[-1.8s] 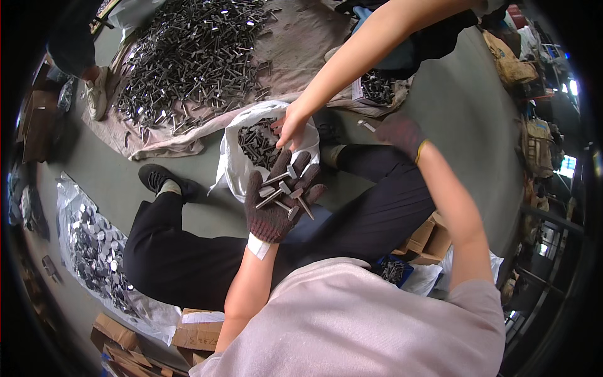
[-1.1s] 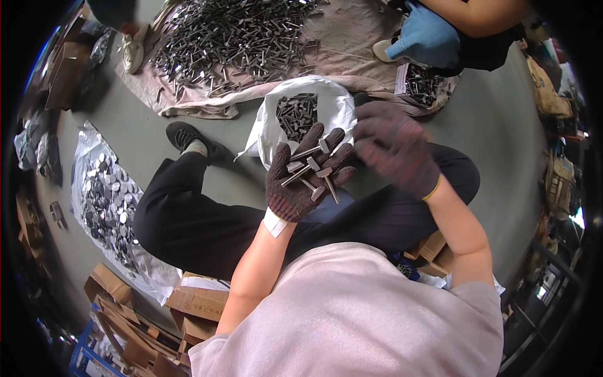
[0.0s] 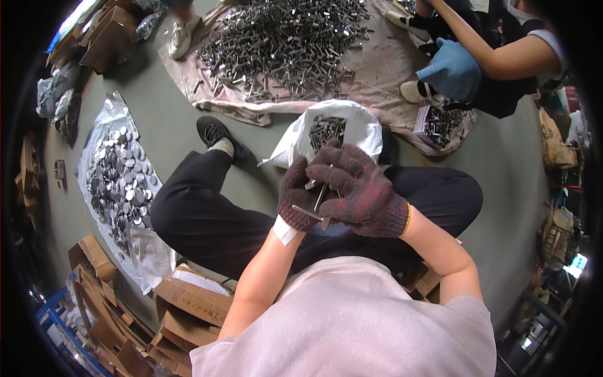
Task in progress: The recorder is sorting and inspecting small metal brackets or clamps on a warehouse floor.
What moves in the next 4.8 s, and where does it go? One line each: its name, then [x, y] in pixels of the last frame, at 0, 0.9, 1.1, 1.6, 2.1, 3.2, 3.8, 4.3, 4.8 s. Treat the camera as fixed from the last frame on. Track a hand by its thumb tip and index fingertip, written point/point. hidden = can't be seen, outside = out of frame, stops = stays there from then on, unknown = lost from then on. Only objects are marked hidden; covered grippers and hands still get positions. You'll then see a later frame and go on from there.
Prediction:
handful of T-shaped metal parts: [317, 198] [323, 196] [323, 190] [319, 180] [314, 173] [337, 140] [341, 159] [344, 159] [345, 155]
left hand: [299, 161]/[328, 147] [310, 167]/[330, 158] [296, 157]/[328, 153] [292, 152]/[329, 136] [290, 150]/[321, 133] [314, 127]/[299, 108] [282, 168]/[291, 162] [305, 181]/[309, 172] [299, 177]/[302, 170]
right hand: [332, 220]/[327, 209] [331, 177]/[330, 162] [333, 161]/[338, 149] [360, 161]/[362, 156] [339, 199]/[349, 192] [351, 120]/[310, 108] [366, 134]/[332, 124] [369, 137]/[338, 126] [349, 137]/[335, 133]

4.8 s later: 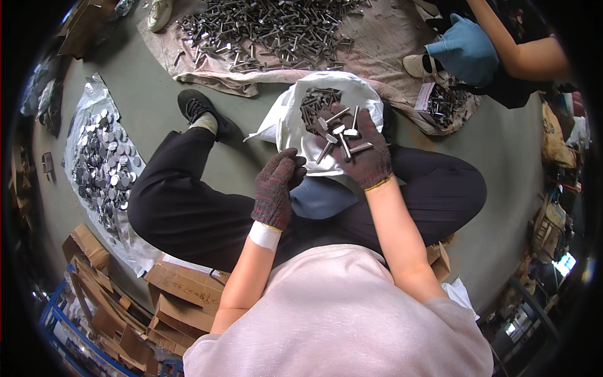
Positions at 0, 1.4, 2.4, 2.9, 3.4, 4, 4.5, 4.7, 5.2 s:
handful of T-shaped metal parts: hidden hidden hidden hidden [260, 43] [268, 25] [285, 50] [291, 92] [291, 116]
left hand: [287, 159]/[292, 149] [255, 69]/[246, 56] [299, 66]/[286, 48] [287, 63]/[286, 57] [264, 37]/[264, 34] [252, 10]/[260, 3] [249, 23]/[278, 15] [252, 58]/[278, 45] unknown
right hand: [346, 114]/[330, 108] [378, 124]/[375, 100] [380, 130]/[373, 102] [376, 129]/[371, 103] [380, 130]/[376, 105] [381, 132]/[377, 108] [355, 115]/[355, 95] [320, 124]/[325, 118] [321, 182]/[322, 182]

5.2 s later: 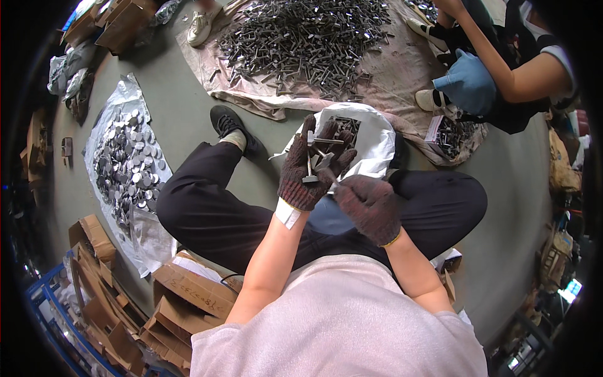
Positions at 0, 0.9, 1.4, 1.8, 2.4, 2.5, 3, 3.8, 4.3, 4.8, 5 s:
handful of T-shaped metal parts: [318, 135] [316, 171] [319, 175] [323, 183] [320, 184] [319, 184] [319, 186] [318, 188] [325, 187] [333, 180] [337, 177]
right hand: [339, 191]/[340, 192] [320, 200]/[329, 195] [344, 181]/[344, 166] [351, 177]/[355, 165] [349, 177]/[352, 168] [340, 181]/[340, 170] [341, 188]/[340, 170] [324, 183]/[332, 149] [361, 160]/[365, 138] [371, 145]/[349, 132] [360, 131]/[322, 123]

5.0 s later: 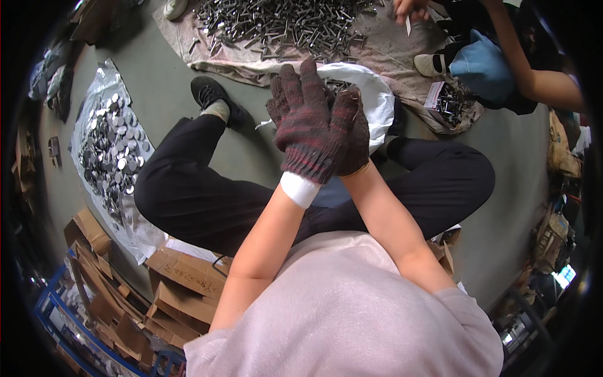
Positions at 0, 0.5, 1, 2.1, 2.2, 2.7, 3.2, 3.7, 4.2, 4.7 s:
white woven sack of metal parts: [353, 94] [353, 94] [353, 94] [333, 110] [340, 108] [353, 102] [346, 97] stops
handful of T-shaped metal parts: [329, 146] [339, 138] [343, 138] hidden hidden hidden hidden hidden hidden hidden
left hand: [321, 91]/[298, 68] [264, 128]/[276, 121] [269, 131]/[280, 125] [311, 127]/[281, 124] [317, 125]/[292, 118] [331, 118]/[325, 115] [307, 57]/[307, 50] [333, 63]/[343, 53] [305, 28]/[303, 9] [305, 22]/[298, 9]
right hand: [356, 93]/[310, 85] [387, 111]/[329, 100] [393, 115]/[336, 103] [362, 109]/[390, 106] [373, 105]/[388, 106] [394, 85]/[399, 100] [449, 89]/[454, 73] [420, 100]/[418, 78] [426, 104]/[424, 79] [420, 96]/[419, 72]

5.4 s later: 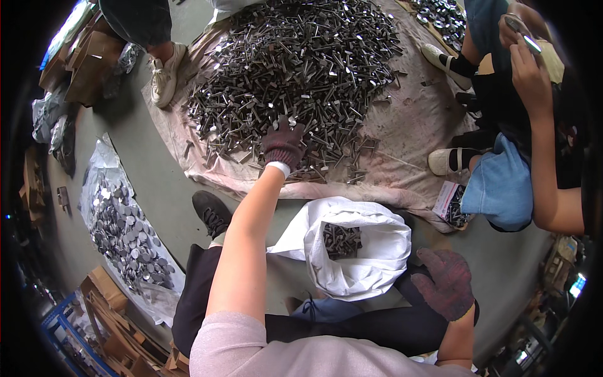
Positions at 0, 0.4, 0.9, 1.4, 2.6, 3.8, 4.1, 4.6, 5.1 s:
handful of T-shaped metal parts: hidden [286, 125] [279, 136] [271, 132] [252, 146] [300, 314] [302, 322] [301, 328] [306, 334]
left hand: [306, 150]/[299, 128] [294, 130]/[289, 119] [254, 123]/[273, 119] [253, 119]/[262, 110] [208, 147]/[246, 115] [260, 310]/[310, 288] [264, 311]/[307, 290] [261, 320]/[309, 293] [275, 317]/[320, 314]
right hand: [416, 279]/[423, 252] [413, 280]/[420, 253] [413, 280]/[420, 254] [411, 281]/[419, 257] [408, 273]/[414, 246] [303, 360]/[302, 363] [326, 357]/[327, 358] [326, 347]/[328, 348] [324, 344]/[321, 342]

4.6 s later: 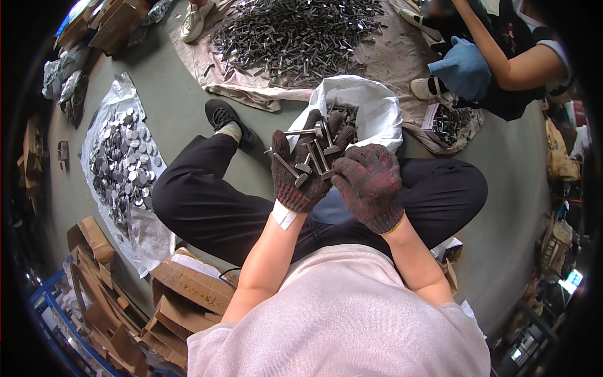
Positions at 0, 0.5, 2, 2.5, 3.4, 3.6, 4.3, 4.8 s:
handful of T-shaped metal parts: [310, 155] [315, 167] [319, 169] [321, 176] [341, 137] [340, 144] [346, 147] hidden
left hand: [272, 131]/[318, 108] [284, 139]/[329, 131] [291, 145]/[336, 135] [294, 144]/[339, 138] [296, 124]/[283, 98] [282, 146]/[290, 137] [312, 159]/[309, 149] [262, 118]/[259, 111]
right hand: [338, 179]/[341, 164] [337, 149]/[335, 133] [344, 176]/[349, 163] [344, 165]/[347, 151] [379, 117]/[337, 102] [379, 125]/[335, 110] [384, 128]/[345, 116] [405, 109]/[388, 106]

